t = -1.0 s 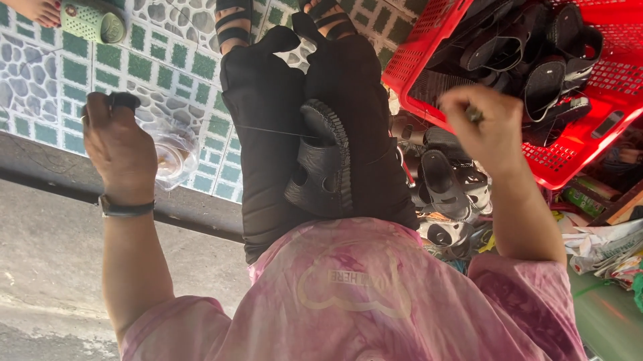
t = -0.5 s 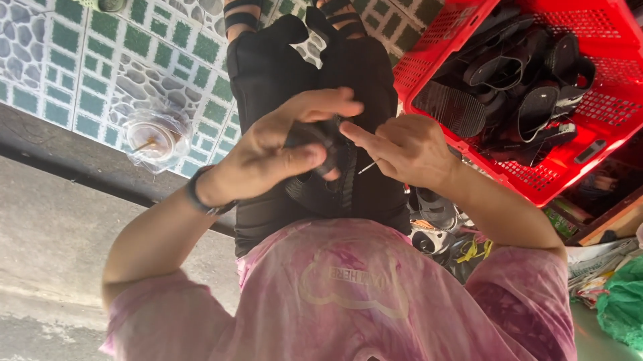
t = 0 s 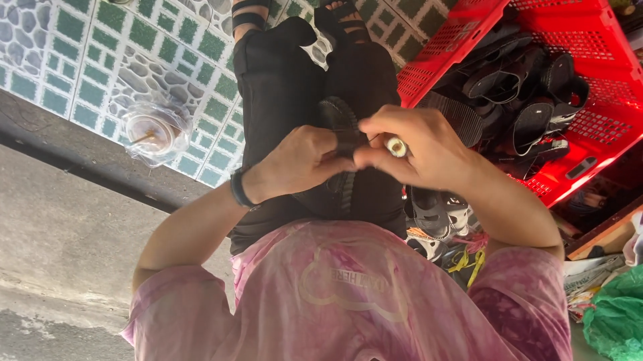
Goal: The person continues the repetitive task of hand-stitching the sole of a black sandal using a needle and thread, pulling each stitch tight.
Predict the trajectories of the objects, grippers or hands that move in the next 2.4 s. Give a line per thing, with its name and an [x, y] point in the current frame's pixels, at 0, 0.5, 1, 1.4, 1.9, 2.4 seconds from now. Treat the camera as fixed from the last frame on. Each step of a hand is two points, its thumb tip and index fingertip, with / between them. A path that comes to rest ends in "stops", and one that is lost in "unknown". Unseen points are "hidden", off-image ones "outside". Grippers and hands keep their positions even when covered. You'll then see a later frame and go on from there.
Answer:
black sandal: [332, 160] [333, 153] [337, 159] [339, 159] [336, 158] [352, 154]
stitching awl needle: [395, 146] [379, 144] [366, 141] [373, 141] [373, 140] [408, 139]
thin sewing thread: hidden hidden [269, 123] [275, 128] [332, 141] [264, 128]
left hand: [349, 155]/[333, 152] [333, 152]/[321, 114] [350, 158]/[332, 131] [343, 156]/[355, 156] [312, 142]/[315, 130] [306, 157]/[298, 140]
right hand: [360, 153]/[355, 130] [387, 130]/[353, 124] [376, 135]/[368, 135] [374, 146]/[374, 131] [379, 143]/[373, 131] [404, 145]/[403, 128]

